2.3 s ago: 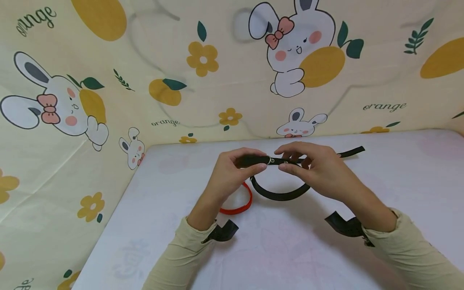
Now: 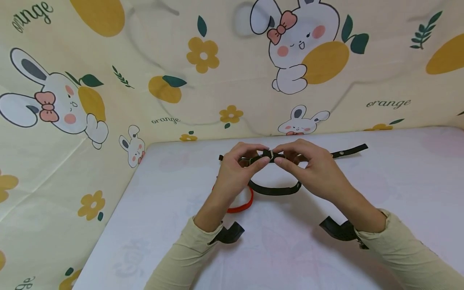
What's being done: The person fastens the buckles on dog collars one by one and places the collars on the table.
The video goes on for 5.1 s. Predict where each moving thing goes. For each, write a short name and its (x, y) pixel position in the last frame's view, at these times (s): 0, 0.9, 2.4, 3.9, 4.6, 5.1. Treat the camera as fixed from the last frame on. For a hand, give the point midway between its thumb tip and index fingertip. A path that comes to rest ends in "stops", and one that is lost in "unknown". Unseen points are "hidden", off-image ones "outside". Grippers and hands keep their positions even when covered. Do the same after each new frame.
black dog collar: (274, 173) (278, 173) (280, 177) (281, 178) (284, 181) (282, 171)
right hand: (278, 158) (280, 159) (280, 162) (281, 164) (284, 164) (291, 148)

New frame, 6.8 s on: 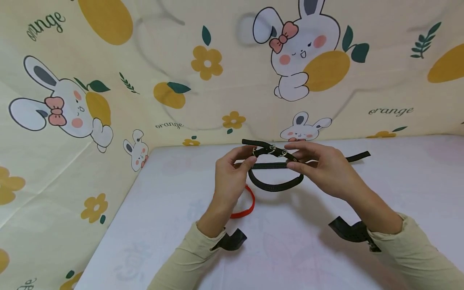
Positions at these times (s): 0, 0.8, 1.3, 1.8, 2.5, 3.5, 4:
black dog collar: (276, 168) (276, 170) (268, 167) (271, 175) stops
left hand: (262, 153) (264, 152) (267, 156) (277, 163) (277, 168) (278, 168) (272, 161)
right hand: (289, 157) (291, 155) (289, 159) (287, 156) (287, 161) (288, 166) (279, 166)

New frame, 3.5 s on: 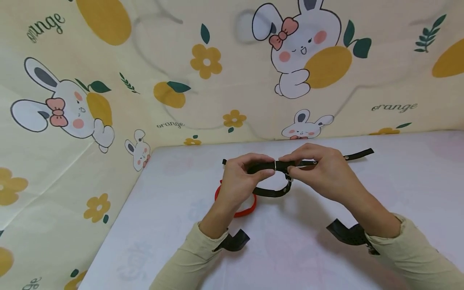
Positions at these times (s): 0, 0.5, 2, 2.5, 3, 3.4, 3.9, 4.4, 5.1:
black dog collar: (270, 178) (271, 175) (272, 162) (276, 166) (279, 178) (282, 186) (285, 195) stops
left hand: (279, 166) (273, 159) (253, 145) (260, 152) (264, 175) (269, 184) (274, 192) (274, 192) (222, 158)
right hand: (290, 164) (280, 165) (294, 165) (295, 163) (300, 174) (299, 185) (302, 195) (305, 191) (341, 136)

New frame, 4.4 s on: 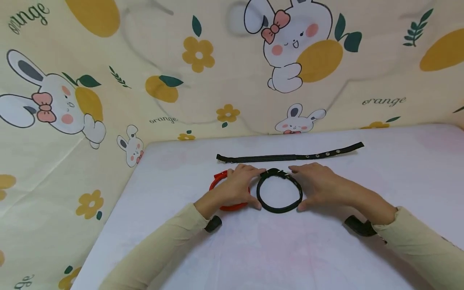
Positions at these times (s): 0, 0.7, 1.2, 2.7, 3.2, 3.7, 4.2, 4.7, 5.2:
black dog collar: (290, 157) (290, 157) (290, 157) (289, 162) (288, 160) (282, 158) (275, 165) (277, 161) (278, 164)
left hand: (268, 186) (216, 154) (221, 158) (222, 158) (221, 156) (219, 139) (221, 134) (240, 139) (256, 146)
right hand: (297, 185) (333, 130) (357, 141) (349, 149) (341, 145) (342, 127) (327, 118) (298, 136) (278, 153)

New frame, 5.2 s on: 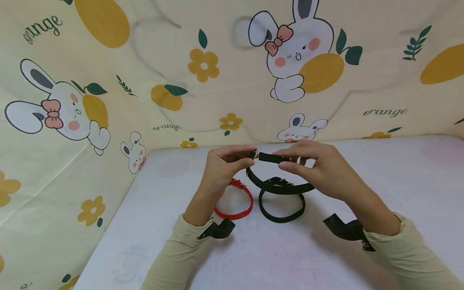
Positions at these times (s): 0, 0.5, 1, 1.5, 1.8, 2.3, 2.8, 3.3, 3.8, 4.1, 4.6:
black dog collar: (281, 173) (281, 177) (280, 171) (281, 173) (278, 180) (274, 180) (268, 170) (267, 172) (268, 173) (272, 174) (270, 176)
left hand: (258, 154) (265, 160) (256, 150) (262, 156) (268, 161) (269, 161) (263, 154) (265, 153) (266, 154) (271, 158) (263, 154)

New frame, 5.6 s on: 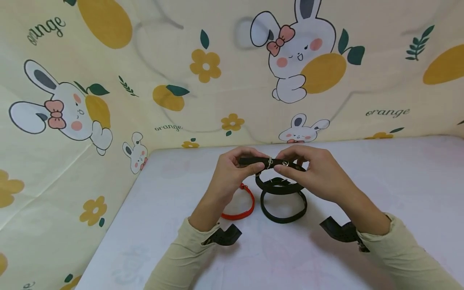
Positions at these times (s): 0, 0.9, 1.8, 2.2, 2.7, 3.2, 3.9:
left hand: (267, 161) (262, 158) (263, 155) (269, 156) (275, 161) stops
right hand: (280, 166) (281, 167) (281, 162) (283, 156) (283, 156) (283, 153) (284, 150)

